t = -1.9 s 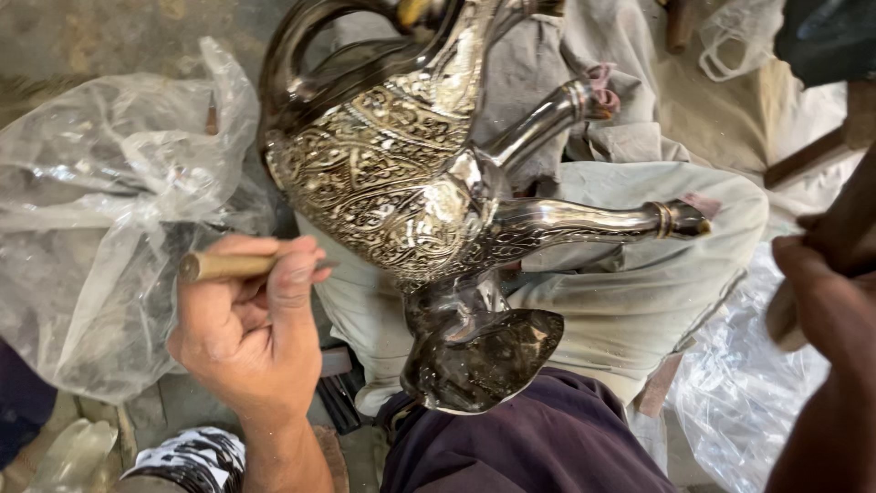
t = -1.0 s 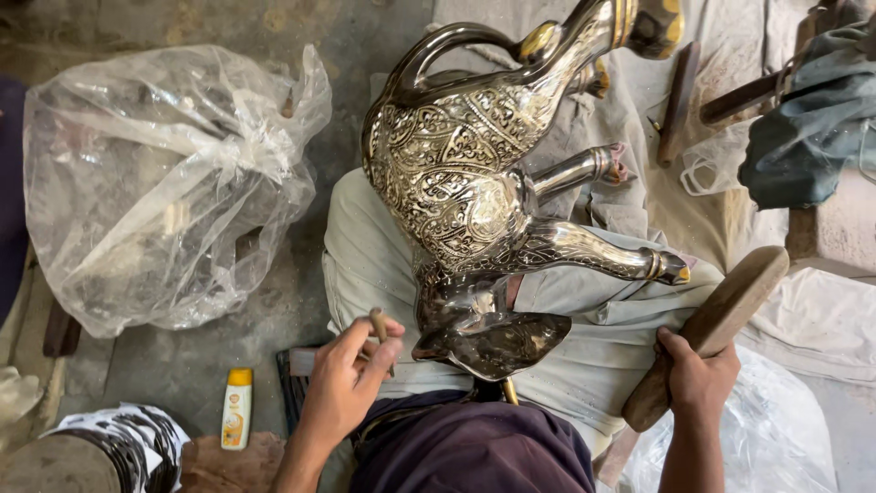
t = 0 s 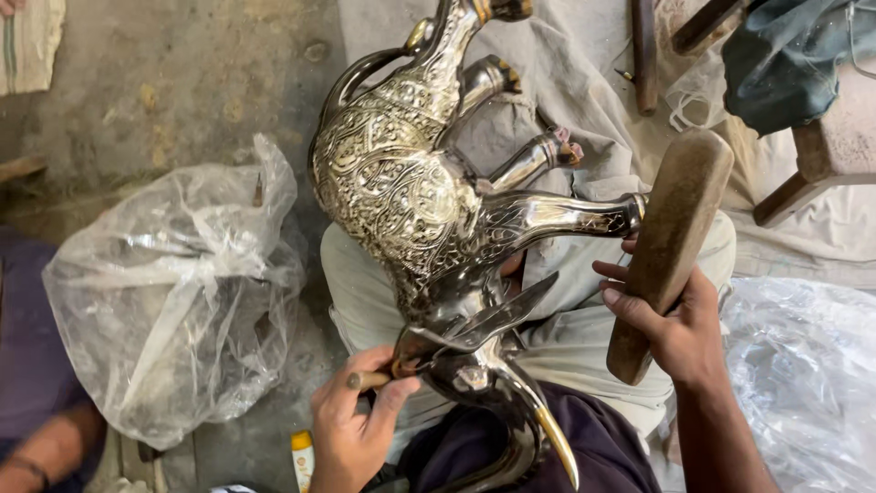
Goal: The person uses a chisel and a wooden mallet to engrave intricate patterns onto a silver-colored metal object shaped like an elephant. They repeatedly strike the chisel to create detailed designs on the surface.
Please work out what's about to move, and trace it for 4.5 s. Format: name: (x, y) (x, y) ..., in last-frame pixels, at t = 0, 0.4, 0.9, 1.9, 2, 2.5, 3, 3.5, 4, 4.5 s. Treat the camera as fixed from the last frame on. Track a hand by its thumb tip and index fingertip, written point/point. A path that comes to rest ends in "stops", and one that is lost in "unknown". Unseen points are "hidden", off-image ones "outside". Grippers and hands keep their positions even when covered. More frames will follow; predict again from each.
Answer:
engraved silver metal elephant: (431, 212) (427, 221) (418, 188) stops
small metal chisel: (378, 378) (340, 269) (435, 238) (446, 228) (447, 227) (443, 227) (434, 234) (425, 242) (415, 250) (404, 259)
flat wooden mallet: (671, 253) (679, 266) (671, 223) (631, 185) (631, 155) (614, 151) (634, 159) (667, 164) (642, 195) (612, 236)
left hand: (412, 375)/(395, 352) (376, 280)/(349, 250) (471, 235)/(455, 213) (464, 241)/(457, 219) (467, 234)/(454, 217) (464, 230)/(451, 210) (465, 233)/(457, 214) (466, 240)/(455, 223) (448, 246)/(419, 227) (441, 259)/(434, 261)
right hand: (613, 293)/(633, 241) (630, 291)/(652, 271) (671, 239)/(696, 204) (625, 181)/(646, 135) (638, 185)/(651, 132) (647, 176)/(642, 113) (641, 170)/(637, 112) (623, 158)/(636, 118) (675, 251)/(671, 152) (646, 226)/(584, 153)

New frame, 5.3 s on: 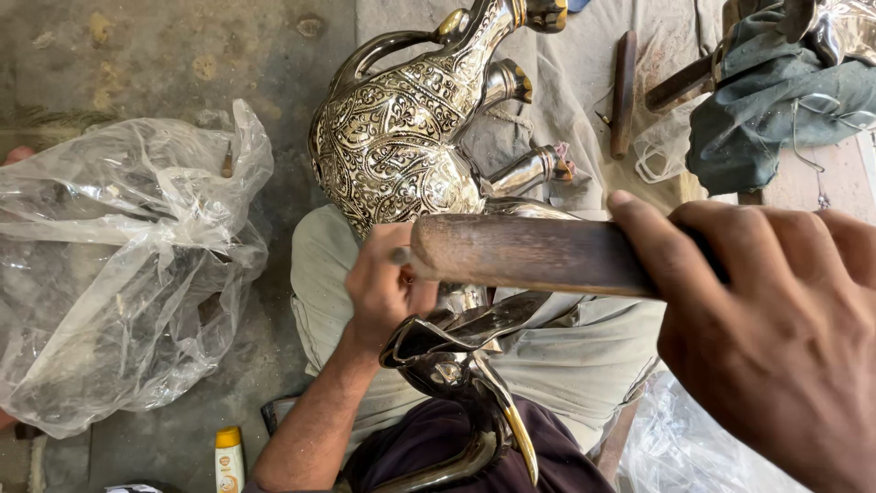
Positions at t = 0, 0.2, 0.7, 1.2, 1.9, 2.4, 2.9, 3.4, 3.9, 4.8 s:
small metal chisel: (402, 256) (424, 242) hidden hidden (452, 233) (440, 242) (425, 253) (407, 268) (410, 296) (429, 280)
flat wooden mallet: (650, 260) (669, 239) (645, 242) (671, 241) (695, 222) (685, 261) (717, 267) (613, 392) (553, 398) (553, 398)
left hand: (436, 244)/(430, 234) (453, 246)/(429, 224) (463, 243)/(450, 216) (462, 243)/(452, 223) (473, 236)/(461, 220) (453, 241)/(457, 228) (466, 233)/(462, 213) (441, 274)/(406, 233) (444, 296)/(423, 265) (465, 279)/(440, 243)
right hand: (685, 273)/(636, 193) (698, 262)/(680, 174) (673, 252)/(659, 189) (690, 269)/(675, 187) (687, 256)/(689, 171) (710, 269)/(683, 192) (718, 256)/(690, 210) (580, 419)/(604, 393) (582, 373)/(576, 366) (501, 317)/(498, 309)

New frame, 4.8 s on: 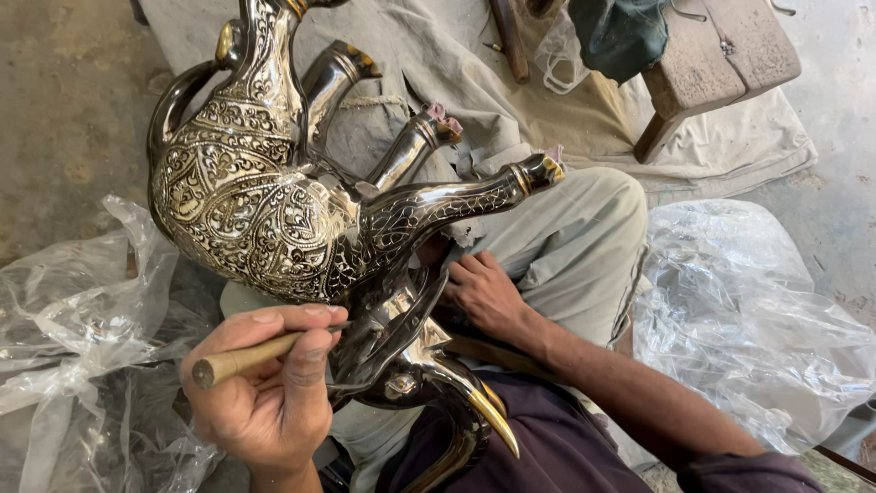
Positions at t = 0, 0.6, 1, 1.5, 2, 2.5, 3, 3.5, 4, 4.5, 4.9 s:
small metal chisel: (271, 351) (269, 336) (280, 340) (222, 312) (299, 241) (347, 233) (341, 237) (354, 226) (355, 228) (343, 227) (344, 213)
flat wooden mallet: (500, 356) (498, 351) (498, 348) (508, 350) (739, 265) (570, 196) (546, 171) (556, 135) (552, 189) (556, 170) (559, 162)
left hand: (316, 326)/(266, 309) (317, 316)/(271, 303) (322, 321)/(284, 308) (269, 299)/(239, 284) (338, 251)/(308, 212) (370, 244)/(350, 221) (367, 242)/(352, 204) (369, 243)/(354, 218) (370, 245)/(361, 198) (366, 243)/(354, 214) (368, 228)/(349, 193)
right hand: (458, 294)/(453, 287) (436, 321)/(440, 302) (511, 344)/(519, 327) (539, 366)/(546, 331) (679, 277)/(709, 272) (586, 235)/(586, 157) (546, 177)/(539, 139) (566, 191)/(551, 147) (564, 204)/(557, 155) (576, 206)/(565, 155) (572, 232)/(573, 123)

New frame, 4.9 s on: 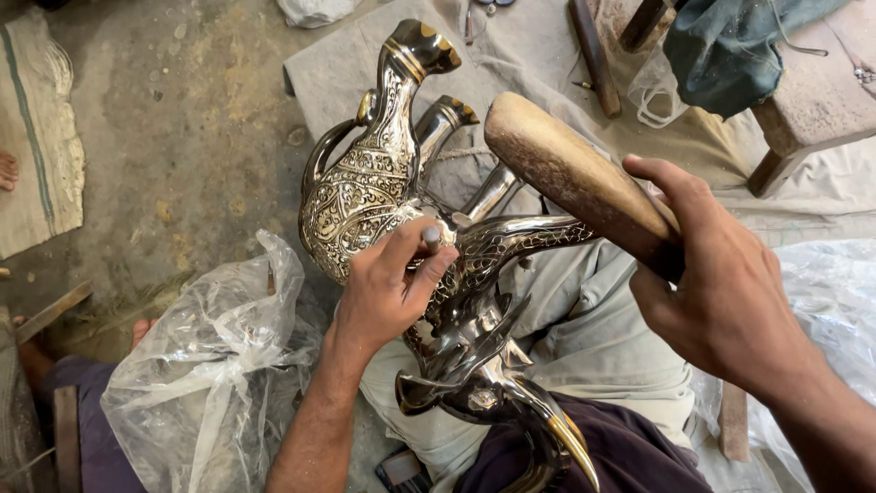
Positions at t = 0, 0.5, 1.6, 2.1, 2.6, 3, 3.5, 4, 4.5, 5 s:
small metal chisel: (430, 240) (432, 246) (440, 235) (435, 230) (442, 213) (439, 210) (445, 207) (445, 207) (444, 210) (418, 204)
flat wooden mallet: (616, 203) (649, 216) (611, 208) (612, 200) (653, 167) (605, 129) (602, 154) (612, 127) (634, 157) (634, 128)
left hand: (448, 253)/(435, 223) (452, 252)/(439, 223) (456, 254)/(453, 217) (456, 245)/(448, 213) (461, 226)/(445, 196) (458, 226)/(443, 196) (461, 225)/(451, 194) (462, 227)/(455, 189) (463, 223)/(450, 210) (442, 215)/(421, 196)
right hand: (640, 264)/(639, 164) (624, 223)/(585, 165) (641, 211)/(609, 174) (634, 215)/(634, 161) (671, 207)/(679, 142) (636, 209)/(623, 150) (633, 176)/(628, 157) (632, 169)/(641, 134) (640, 173)/(625, 126) (663, 136)/(634, 85)

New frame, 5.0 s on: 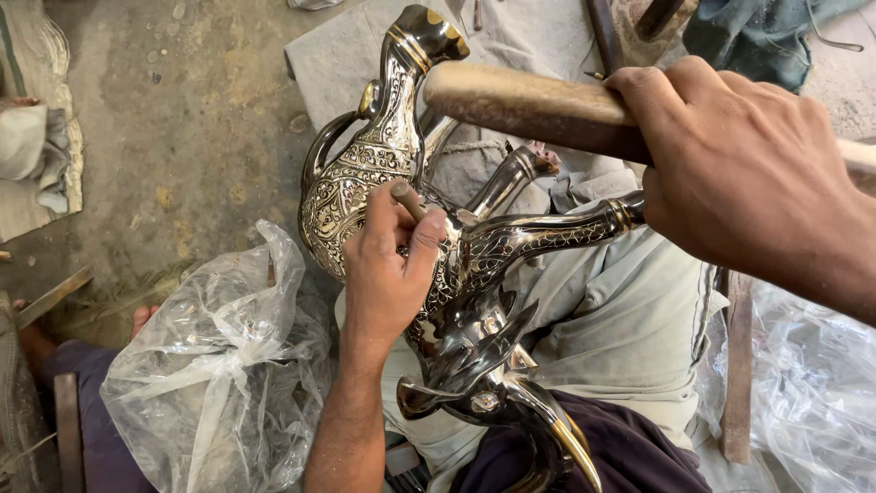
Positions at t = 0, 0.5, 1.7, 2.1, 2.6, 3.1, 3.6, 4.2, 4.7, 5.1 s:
small metal chisel: (411, 203) (410, 201) (404, 196) (398, 194) (400, 210) (381, 188) (406, 177) (417, 178) (435, 182) (430, 175)
flat wooden mallet: (643, 126) (575, 70) (604, 121) (620, 100) (598, 115) (571, 43) (577, 53) (578, 46) (609, 64) (587, 72)
left hand: (436, 215)/(414, 194) (435, 212)/(416, 197) (424, 215)/(410, 187) (421, 210)/(405, 185) (428, 216)/(404, 198) (412, 191)/(386, 173) (427, 187)/(409, 171) (440, 193)/(421, 182) (455, 195)/(436, 174) (450, 192)/(434, 167)
right hand: (675, 136)/(646, 78) (633, 98)/(554, 43) (594, 117)/(560, 72) (597, 97)/(552, 67) (593, 116)/(555, 68) (592, 64)/(571, 5) (571, 65)/(556, 41) (605, 66)/(589, 22) (602, 73)/(588, 47) (590, 80)/(574, 43)

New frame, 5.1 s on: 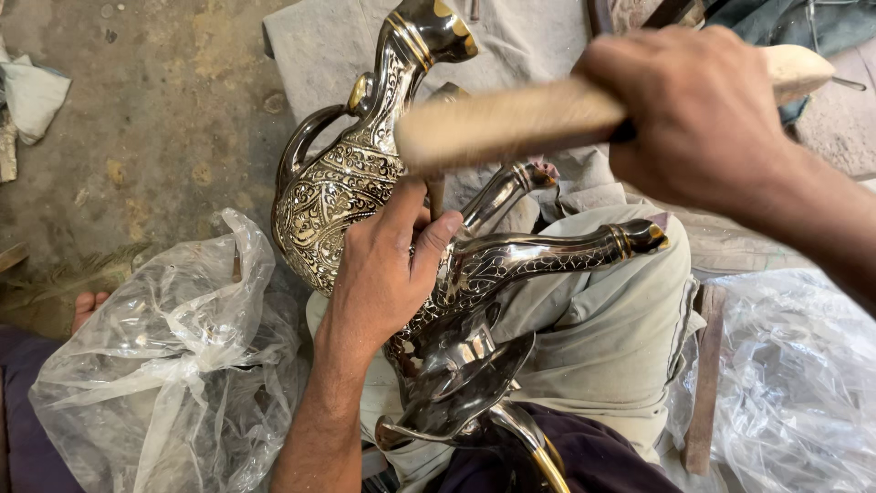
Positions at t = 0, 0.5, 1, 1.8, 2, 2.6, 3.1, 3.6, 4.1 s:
small metal chisel: (435, 194) (430, 185) (419, 182) (426, 221) (421, 226) (431, 228) stops
flat wooden mallet: (613, 107) (585, 58) (620, 101) (649, 87) (622, 79) (625, 128) (598, 108) (599, 150) (657, 224)
left hand: (456, 215)/(440, 186) (448, 207)/(429, 169) (439, 202)/(425, 173) (450, 234)/(429, 210) (448, 237)/(428, 209) (451, 240)/(437, 227) (453, 239)/(440, 208) (456, 239)/(440, 207) (449, 246)/(443, 208)
right hand: (615, 115)/(604, 74) (640, 115)/(623, 89) (633, 122)/(616, 94) (640, 143)/(620, 96) (612, 147)/(613, 100) (633, 143)/(607, 100) (643, 172)/(629, 131) (643, 188)/(640, 140) (672, 235)/(655, 191)

